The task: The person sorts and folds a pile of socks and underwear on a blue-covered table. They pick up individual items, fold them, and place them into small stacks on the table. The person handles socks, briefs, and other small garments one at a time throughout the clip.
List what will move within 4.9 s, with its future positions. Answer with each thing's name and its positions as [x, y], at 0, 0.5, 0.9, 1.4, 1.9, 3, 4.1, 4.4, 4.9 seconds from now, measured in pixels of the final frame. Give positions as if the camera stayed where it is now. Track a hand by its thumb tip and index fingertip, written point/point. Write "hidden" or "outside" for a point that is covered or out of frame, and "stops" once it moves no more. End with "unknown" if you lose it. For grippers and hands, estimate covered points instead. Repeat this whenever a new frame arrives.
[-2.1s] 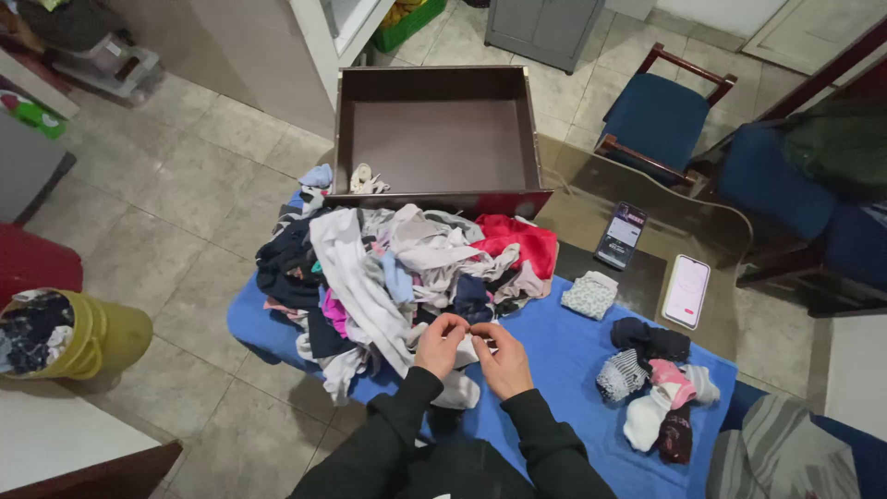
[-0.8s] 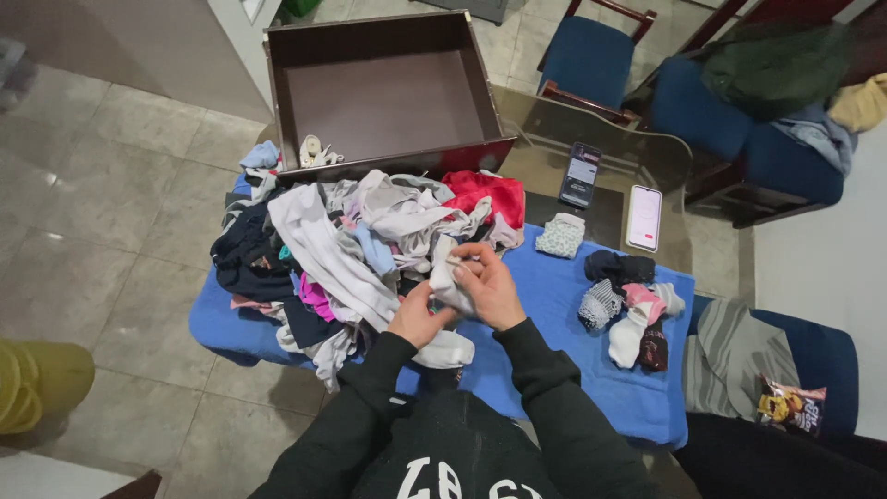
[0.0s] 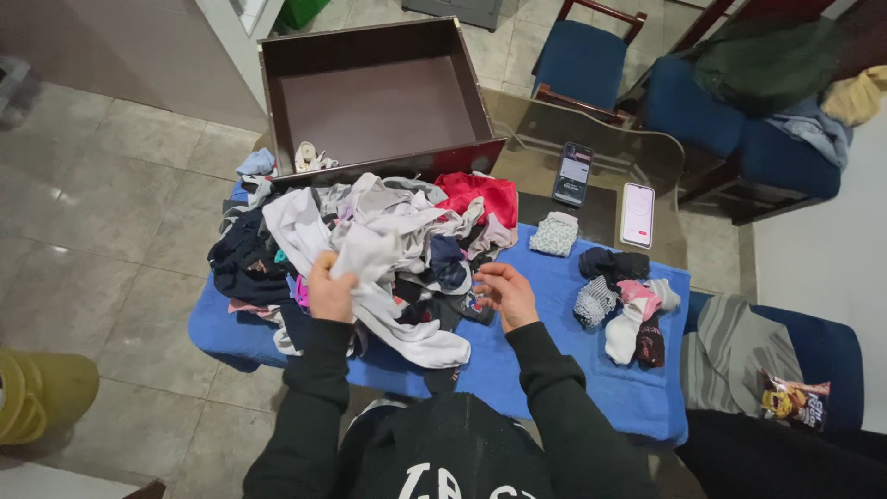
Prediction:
dark gray sock with colorful print: [473, 305] [469, 307] [474, 304] [441, 305] hidden hidden hidden hidden hidden
navy striped sock: [445, 256] [445, 256] [445, 256] [445, 256] [450, 261] [494, 290] [554, 295] [566, 273] [590, 286]
navy striped sock: hidden hidden hidden hidden [444, 310] [542, 287] [570, 295] [589, 314] [586, 320]
left hand: [348, 280]/[343, 267] [381, 277]/[381, 250] [452, 298]/[457, 291] [433, 283]/[433, 269] [441, 289]/[441, 278] [487, 298]/[496, 254] [556, 283]/[547, 277] [551, 281]/[547, 275] [573, 287]/[563, 289]
right hand: [485, 277]/[483, 267] [481, 300]/[479, 294] [480, 307]/[493, 289] [446, 314]/[439, 303] [443, 324]/[433, 318] [550, 280]/[570, 274] [561, 305]/[577, 297] [598, 307]/[620, 310] [602, 306]/[600, 292]

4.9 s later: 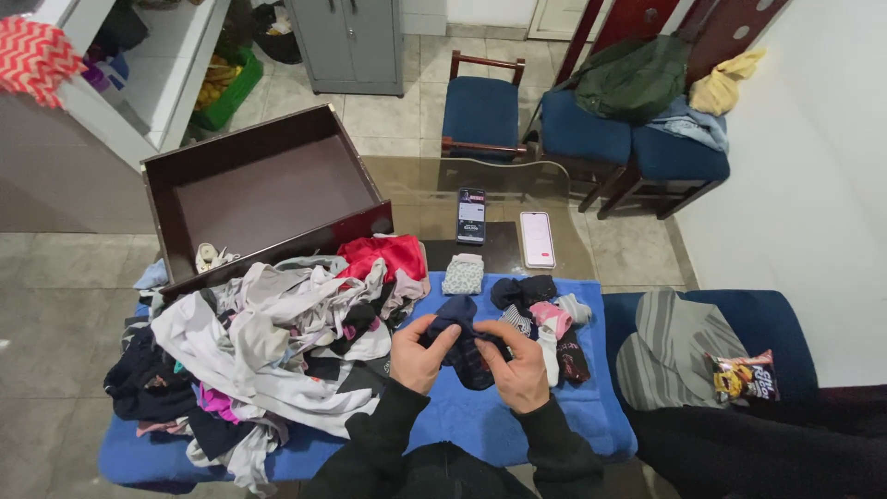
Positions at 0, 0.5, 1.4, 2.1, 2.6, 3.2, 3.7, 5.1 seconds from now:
navy striped sock: [455, 327] [452, 334] [463, 349] [451, 354] [471, 333] [482, 337] [477, 337] [457, 341]
navy striped sock: [473, 358] [473, 361] [470, 366] [459, 368] [475, 339] [486, 345] [480, 342] [462, 351]
left hand: [456, 328]/[451, 331] [457, 333]/[456, 336] [438, 353]/[454, 326] [454, 357]/[441, 355] [477, 375]/[465, 369] [458, 368]/[441, 379] [440, 371]/[430, 322] [467, 346]/[456, 360]
right hand: [480, 341]/[476, 327] [481, 336]/[481, 329] [493, 334]/[507, 331] [459, 345]/[473, 341] [487, 321]/[504, 324] [508, 313]/[525, 311] [486, 320]/[509, 321] [465, 345]/[477, 340]

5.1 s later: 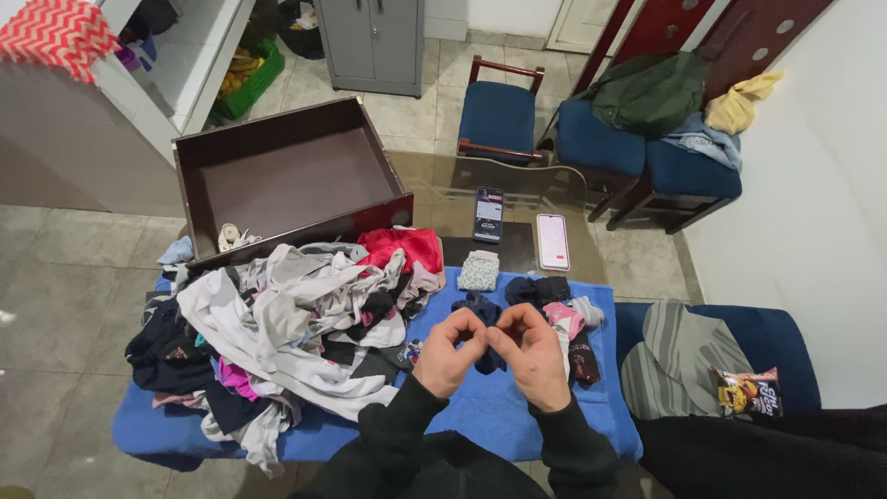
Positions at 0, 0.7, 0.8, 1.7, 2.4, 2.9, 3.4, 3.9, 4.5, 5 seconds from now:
navy striped sock: [481, 327] [486, 321] [485, 321] [486, 331] [491, 342] [497, 355] [497, 353] [502, 371] [522, 331] [530, 326]
navy striped sock: [485, 337] [489, 329] [488, 329] [489, 337] [492, 345] [499, 358] [498, 355] [503, 375] [525, 332] [533, 328]
left hand: [491, 332]/[479, 346] [493, 333]/[476, 339] [489, 329]/[475, 335] [470, 318]/[471, 329] [473, 317]/[474, 329] [479, 319]/[477, 330] [484, 313]/[478, 319] [484, 308]/[481, 310] [527, 336]/[520, 319] [529, 339]/[521, 316]
right hand: [488, 332]/[500, 328] [492, 336]/[508, 326] [489, 335]/[504, 326] [509, 345]/[515, 310] [507, 333]/[494, 326] [509, 360]/[514, 348] [504, 330]/[507, 328] [500, 344]/[500, 336] [529, 325]/[526, 316] [538, 329]/[546, 303]

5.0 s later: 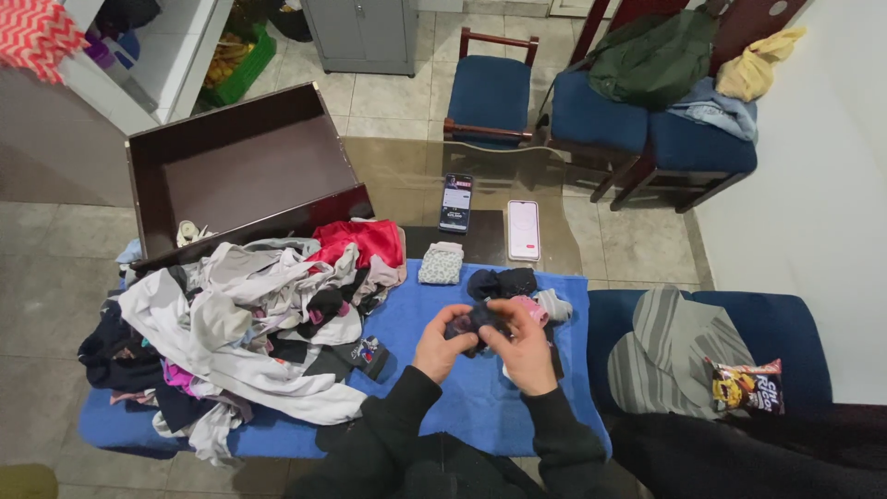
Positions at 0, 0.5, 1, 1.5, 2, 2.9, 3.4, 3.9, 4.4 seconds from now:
dark gray sock with colorful print: [366, 356] [366, 356] [366, 356] [366, 356] [361, 355] [352, 352] [335, 345] [356, 355] [356, 355]
navy striped sock: [477, 326] [510, 293] stops
navy striped sock: [480, 327] [510, 293] stops
left hand: [479, 338]/[474, 313] [468, 336]/[468, 313] [452, 327]/[461, 315] [430, 334]/[440, 323] [373, 344]/[382, 336] [339, 349]/[339, 331] [327, 346]/[329, 329] [344, 332]/[344, 310] [313, 315]/[305, 296]
right hand: [481, 330]/[492, 301] [521, 294]/[519, 282] [514, 310]/[519, 285] [465, 321]/[460, 309] [389, 349]/[383, 338] [350, 360]/[350, 338] [338, 350]/[342, 327] [346, 326]/[348, 306] [292, 303]/[298, 277]

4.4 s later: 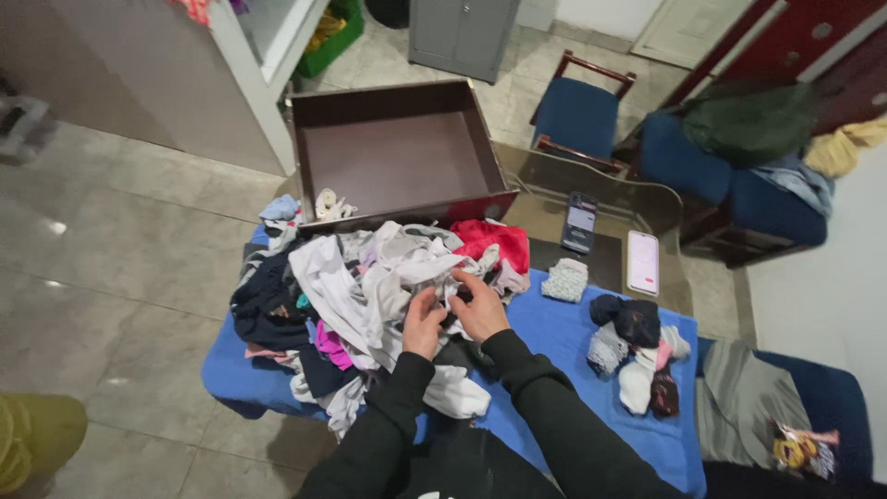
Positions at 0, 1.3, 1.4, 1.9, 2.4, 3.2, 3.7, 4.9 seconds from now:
white sock with pink stripes: hidden [394, 262] [394, 262] [394, 262] [399, 271] [466, 270] [514, 269] [631, 306]
pale gray garment: [428, 262] [463, 265] [463, 273] [460, 263] [489, 289] stops
left hand: [444, 310]/[432, 289] [416, 311]/[411, 298] [411, 305]/[400, 288] [398, 301]/[376, 284] [404, 294]/[390, 267] [448, 271]/[450, 256] [428, 294]/[425, 276] [573, 293]/[580, 290]
right hand: [450, 297]/[453, 272] [474, 275]/[482, 270] [470, 294]/[477, 284] [458, 287]/[450, 278] [437, 316]/[431, 308] [467, 285]/[462, 276] [514, 271]/[517, 265] [647, 296]/[643, 289]

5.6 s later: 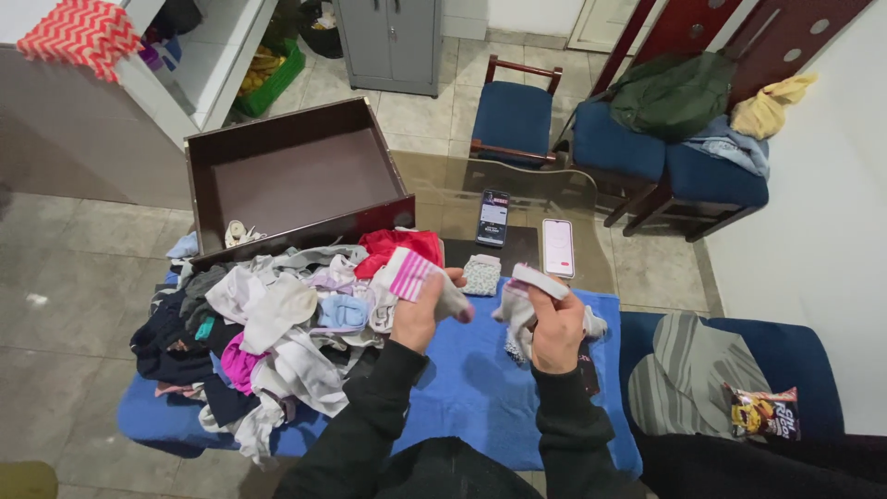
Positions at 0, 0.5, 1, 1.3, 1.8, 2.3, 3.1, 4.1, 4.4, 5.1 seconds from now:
white sock with pink stripes: [524, 295] [513, 300] [492, 303] [486, 311] [478, 343] [477, 353] [468, 326] [478, 326] [485, 325] [485, 316]
white sock with pink stripes: [423, 283] [418, 281] [426, 289] [438, 297] [439, 307] [436, 305] [427, 299] [435, 308] [426, 305] [428, 303]
left hand: [435, 275]/[456, 271] [434, 281]/[446, 262] [449, 297]/[450, 264] [461, 319]/[468, 298] [452, 330]/[448, 333] [451, 328]/[444, 335] [441, 321]/[450, 317] [448, 330]/[461, 324] [439, 324]/[452, 319] [448, 317]/[460, 312]
right hand: [526, 283]/[526, 284] [520, 286]/[527, 274] [488, 291]/[488, 296] [502, 295]/[509, 285] [474, 358]/[503, 353] [469, 350]/[469, 336] [471, 332]/[480, 313] [494, 325]/[499, 306] [523, 325]/[538, 297] [509, 314]/[509, 310]

